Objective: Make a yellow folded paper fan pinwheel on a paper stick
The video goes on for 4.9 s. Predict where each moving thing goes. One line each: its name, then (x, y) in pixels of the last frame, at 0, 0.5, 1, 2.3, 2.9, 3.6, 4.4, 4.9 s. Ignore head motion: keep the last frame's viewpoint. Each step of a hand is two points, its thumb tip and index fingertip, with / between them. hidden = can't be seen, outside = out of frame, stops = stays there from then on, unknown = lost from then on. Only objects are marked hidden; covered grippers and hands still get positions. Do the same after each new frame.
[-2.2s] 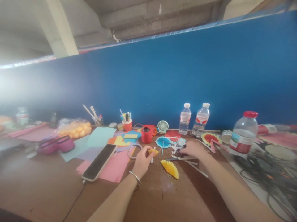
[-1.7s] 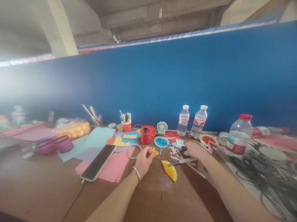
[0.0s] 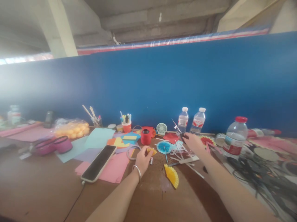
small yellow pleated paper: (152, 151) (153, 153) (151, 151) (153, 153) (146, 148) stops
black-handled scissors: (181, 133) (170, 143) (170, 143) (190, 146) (182, 138) (159, 160) (156, 158) (157, 158)
right hand: (183, 137)/(184, 140) (171, 145)/(170, 142) (172, 146)/(172, 140) (189, 147)/(190, 149) (176, 140)/(178, 142) (153, 161)/(159, 168) stops

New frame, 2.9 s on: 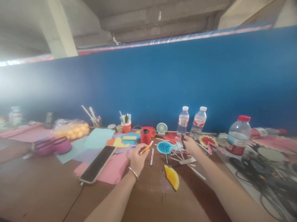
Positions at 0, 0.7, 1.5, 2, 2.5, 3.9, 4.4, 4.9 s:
small yellow pleated paper: (146, 149) (144, 149) (144, 149) (144, 150) (142, 148) (149, 158) (148, 165) (148, 165)
blue paper pinwheel on a stick: (164, 147) (164, 147) (164, 147) (164, 147) (164, 147) (162, 148) (152, 148) (152, 150)
black-handled scissors: (182, 138) (159, 161) (156, 159) (156, 159) (159, 157) (184, 147) stops
left hand: (148, 150)/(148, 147) (147, 149)/(149, 147) (147, 149)/(148, 148) (148, 149)/(148, 148) (146, 148)/(146, 146) (155, 159)/(156, 151) (149, 149)/(149, 144) (152, 151)/(151, 146)
right hand: (176, 140)/(178, 142) (153, 162)/(159, 169) (152, 161)/(158, 171) (152, 161)/(159, 171) (155, 158)/(159, 163) (168, 147)/(169, 148) (160, 146)/(162, 148) (161, 147)/(160, 149)

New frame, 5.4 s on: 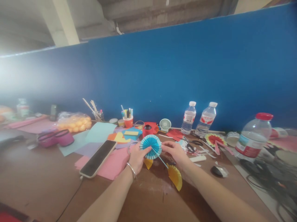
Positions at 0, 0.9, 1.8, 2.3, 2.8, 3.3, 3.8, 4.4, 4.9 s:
right hand: (161, 147)/(162, 147) (174, 141)/(175, 144) (172, 140)/(177, 150) (166, 147)/(162, 143) (162, 150)/(160, 149) (163, 151)/(161, 148) (162, 150)/(161, 147) (163, 153)/(160, 148) (163, 151)/(161, 150)

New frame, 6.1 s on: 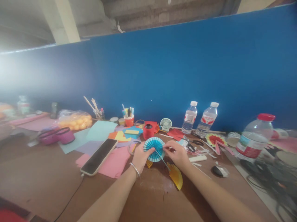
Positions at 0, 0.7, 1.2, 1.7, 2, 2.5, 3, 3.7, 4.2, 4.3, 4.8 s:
small yellow pleated paper: (149, 163) (149, 163) (149, 163) (149, 163) (149, 163) (152, 162) (153, 167) (153, 170) (157, 153) (160, 150) (159, 149)
blue paper pinwheel on a stick: (154, 149) (154, 149) (154, 149) (150, 142) (162, 132) (170, 141) stops
left hand: (154, 148)/(153, 144) (155, 150)/(152, 143) (156, 150)/(153, 144) (147, 142)/(147, 138) (144, 143)/(145, 141) (148, 157)/(148, 160) (145, 154)/(151, 156) (144, 149)/(147, 146) (147, 145)/(148, 143) (151, 147)/(151, 143) (155, 150)/(155, 146)
right hand: (165, 149)/(164, 149) (165, 152)/(162, 143) (166, 149)/(163, 150) (163, 152)/(164, 156) (173, 142)/(172, 143) (181, 141)/(180, 137) (159, 161)/(159, 160) (159, 172)/(154, 166) (160, 155)/(160, 154) (162, 152)/(163, 150) (164, 153)/(161, 150)

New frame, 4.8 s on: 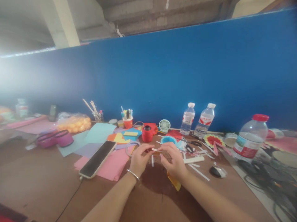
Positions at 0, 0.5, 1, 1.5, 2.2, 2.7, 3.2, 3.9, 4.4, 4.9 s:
small yellow pleated paper: (156, 150) (155, 151) (155, 150) (156, 153) (154, 152) (159, 158) (152, 147) stops
left hand: (153, 151)/(154, 147) (154, 152)/(153, 150) (152, 151)/(153, 147) (155, 155)/(155, 150) (151, 150)/(152, 147) (158, 158)/(157, 159) (153, 153)/(153, 150) (155, 154)/(152, 153) stops
right hand: (163, 155)/(159, 151) (158, 152)/(157, 151) (159, 150)/(158, 151) (158, 155)/(157, 155) (159, 152)/(159, 150) (161, 152)/(159, 149) (159, 156)/(155, 154) stops

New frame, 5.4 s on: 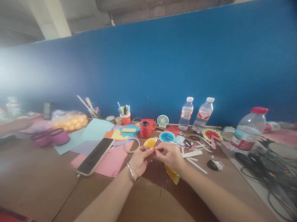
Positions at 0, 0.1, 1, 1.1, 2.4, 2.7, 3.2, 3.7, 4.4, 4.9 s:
small yellow pleated paper: (150, 143) (150, 143) (151, 143) (151, 143) (147, 141) (148, 141) (151, 142) (157, 148) (156, 147) (154, 146)
left hand: (153, 150)/(150, 149) (153, 150)/(150, 149) (154, 150)/(152, 148) (155, 150)/(152, 148) (149, 147)/(148, 146) (150, 147)/(148, 145) (150, 147)/(150, 146) (148, 144)/(151, 150) (153, 150)/(154, 148) (151, 150)/(152, 149)
right hand: (157, 151)/(155, 152) (158, 151)/(155, 151) (159, 151)/(158, 152) (159, 150)/(157, 152) (164, 148)/(157, 143) (158, 154)/(151, 148) (164, 146)/(157, 139) (159, 150)/(156, 147) (160, 148)/(158, 147) (160, 148)/(159, 149)

